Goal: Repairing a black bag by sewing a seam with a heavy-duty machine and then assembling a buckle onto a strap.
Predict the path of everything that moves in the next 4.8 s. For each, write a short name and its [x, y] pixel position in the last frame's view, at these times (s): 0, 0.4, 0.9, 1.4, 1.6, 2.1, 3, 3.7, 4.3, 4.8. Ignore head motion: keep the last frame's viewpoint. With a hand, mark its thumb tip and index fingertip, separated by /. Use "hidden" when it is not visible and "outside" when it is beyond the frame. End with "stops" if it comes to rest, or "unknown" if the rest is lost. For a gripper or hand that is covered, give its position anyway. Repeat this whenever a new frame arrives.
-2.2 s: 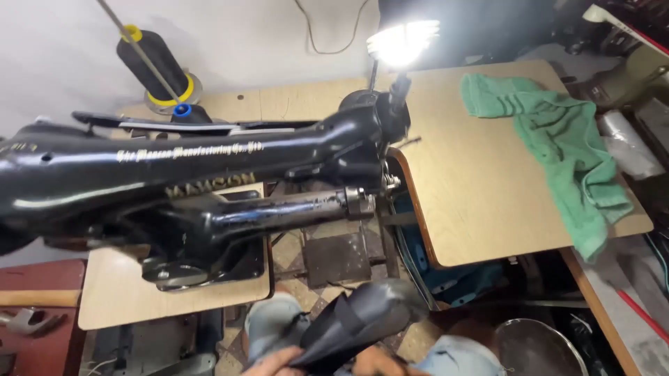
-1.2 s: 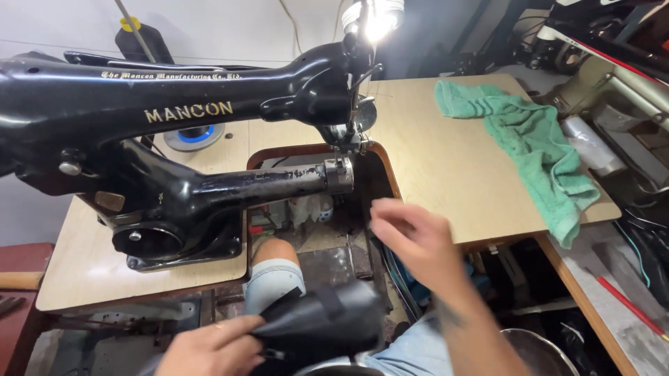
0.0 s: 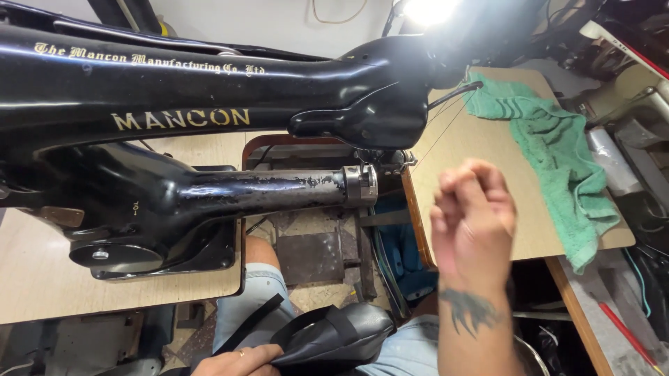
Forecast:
black bag with strap and buckle: [329, 336] [326, 335] [366, 289] [437, 277] [451, 278] [455, 332] [437, 321] [440, 309] [463, 302] [443, 313]
left hand: [270, 373]/[284, 362] [274, 371]/[277, 363] [352, 259]/[340, 266] [420, 240]/[414, 246] [435, 241]/[432, 242] [455, 227]/[462, 227] [363, 200]/[363, 197] [366, 247]/[376, 213] [360, 238]/[338, 213] [363, 208]/[376, 205]
right hand: [449, 175]/[456, 180] [430, 250]/[431, 245] [403, 256]/[415, 229] [452, 238]/[454, 211] [454, 237]/[453, 220] [475, 225]/[481, 209] [374, 201]/[376, 189] [379, 249]/[378, 228] [372, 235]/[367, 240] [379, 204]/[373, 214]

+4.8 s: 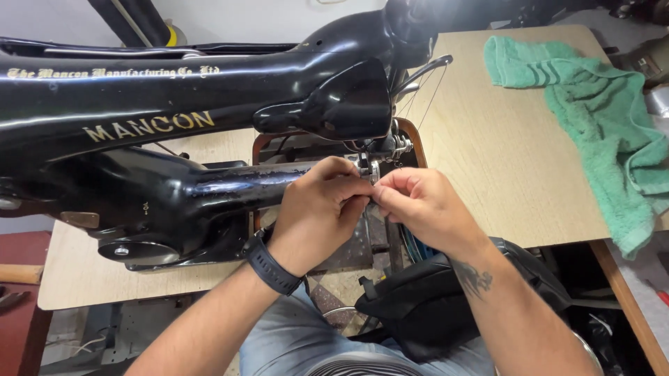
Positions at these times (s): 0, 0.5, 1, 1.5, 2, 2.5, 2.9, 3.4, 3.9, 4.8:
black bag with strap and buckle: [444, 305] [432, 297] [430, 296] [429, 299] [430, 297] [423, 303] [406, 302] [412, 293] [413, 291] [409, 284]
left hand: [360, 198]/[372, 194] [357, 183]/[362, 184] [359, 179]/[363, 178] [357, 182]/[362, 183] [363, 178]/[359, 188] [362, 179]/[362, 188] [364, 180]/[363, 185] stops
right hand: [376, 192]/[371, 203] [380, 178]/[386, 190] [379, 172]/[384, 177] [380, 172]/[383, 164] [383, 165]/[379, 159] [459, 129]/[453, 135] [400, 162]/[401, 156] [388, 168]/[395, 177] [383, 167]/[389, 176] [384, 170]/[387, 174]

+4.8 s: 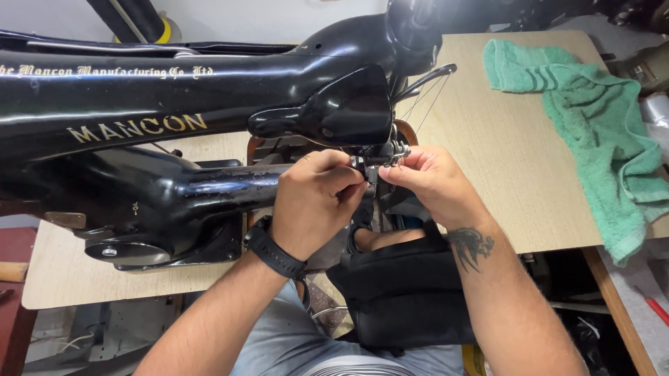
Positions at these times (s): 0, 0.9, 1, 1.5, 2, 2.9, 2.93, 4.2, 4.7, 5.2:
black bag with strap and buckle: [402, 290] [401, 289] [400, 291] [398, 290] [398, 289] [399, 289] [399, 289] [399, 289] [396, 292] [365, 301]
left hand: [359, 179]/[358, 186] [361, 180]/[354, 184] [361, 182]/[354, 184] [358, 182]/[355, 185] [353, 179]/[350, 185] [346, 172]/[342, 178] [346, 172]/[343, 177] [346, 168]/[345, 174] [346, 172]/[347, 177] [363, 204]/[365, 191]
right hand: [380, 173]/[383, 177] [377, 174]/[382, 180] [377, 173]/[384, 181] [377, 173]/[386, 181] [383, 175]/[385, 179] [384, 166]/[382, 167] [384, 166]/[382, 168] [380, 161]/[379, 164] [388, 163]/[395, 143] [382, 197]/[370, 185]

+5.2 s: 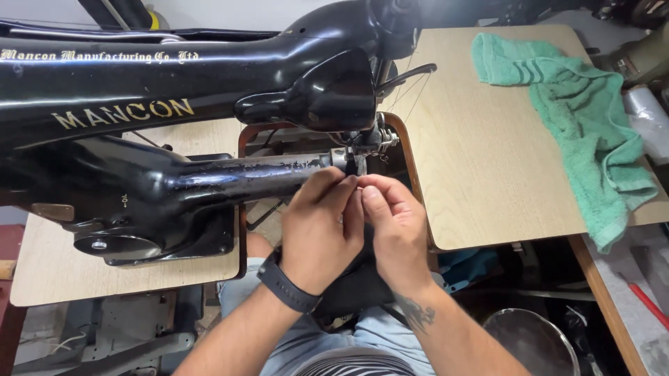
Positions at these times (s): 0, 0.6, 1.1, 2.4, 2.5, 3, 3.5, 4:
black bag with strap and buckle: [358, 287] [346, 245] [337, 247] [331, 250] stops
left hand: [354, 193]/[356, 180] [330, 156]/[338, 140] [340, 168]/[346, 158] [344, 178]/[330, 180] [342, 176]/[329, 177] [343, 171]/[330, 174] [340, 165]/[330, 169] [336, 161]/[338, 164]
right hand: [373, 186]/[362, 174] [380, 174]/[376, 157] [370, 168]/[369, 156] [376, 162]/[378, 160] [376, 162]/[378, 159] stops

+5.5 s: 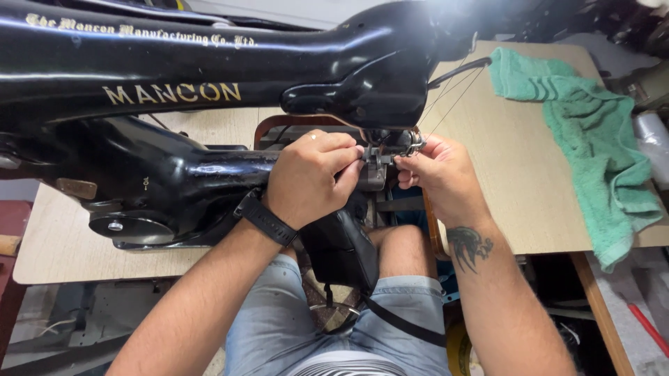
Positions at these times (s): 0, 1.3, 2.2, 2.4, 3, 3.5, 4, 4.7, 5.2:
black bag with strap and buckle: [341, 251] [378, 278] [377, 268] [379, 270] [376, 260] [379, 256] [378, 249] [373, 249] [365, 248]
left hand: [360, 162]/[361, 156] [394, 201]/[400, 184] [396, 193]/[389, 183] [397, 192]/[387, 182] [389, 191]/[385, 175] [381, 192]/[377, 176] [361, 182]/[374, 177] [371, 178]/[372, 180] [373, 177]/[367, 180]
right hand: [396, 158]/[395, 153] [412, 169]/[399, 167] [426, 151]/[413, 145] [435, 132]/[407, 163] [391, 158]/[381, 164] [392, 156]/[378, 151] [392, 168]/[390, 177] [386, 172]/[389, 178] [386, 171]/[391, 179]

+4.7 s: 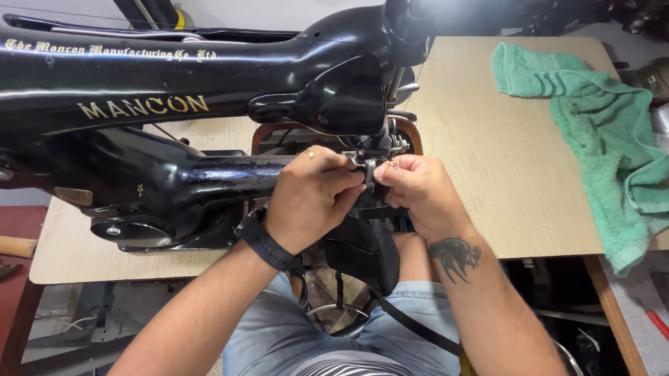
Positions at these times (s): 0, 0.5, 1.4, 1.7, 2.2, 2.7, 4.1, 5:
black bag with strap and buckle: [362, 251] [354, 250] [352, 248] [345, 249] [350, 249] [357, 249] [343, 241] [342, 243]
left hand: [358, 179]/[358, 182] [358, 179]/[353, 182] [352, 176]/[349, 181] [353, 176]/[348, 181] [352, 177]/[347, 182] [348, 169]/[341, 180] [346, 161]/[345, 165] [344, 161]/[346, 159]
right hand: [376, 172]/[379, 179] [376, 172]/[382, 180] [378, 170]/[383, 178] [378, 169]/[384, 176] [378, 166]/[384, 174] [377, 168]/[382, 176] [376, 159]/[387, 164] [379, 160]/[389, 164]

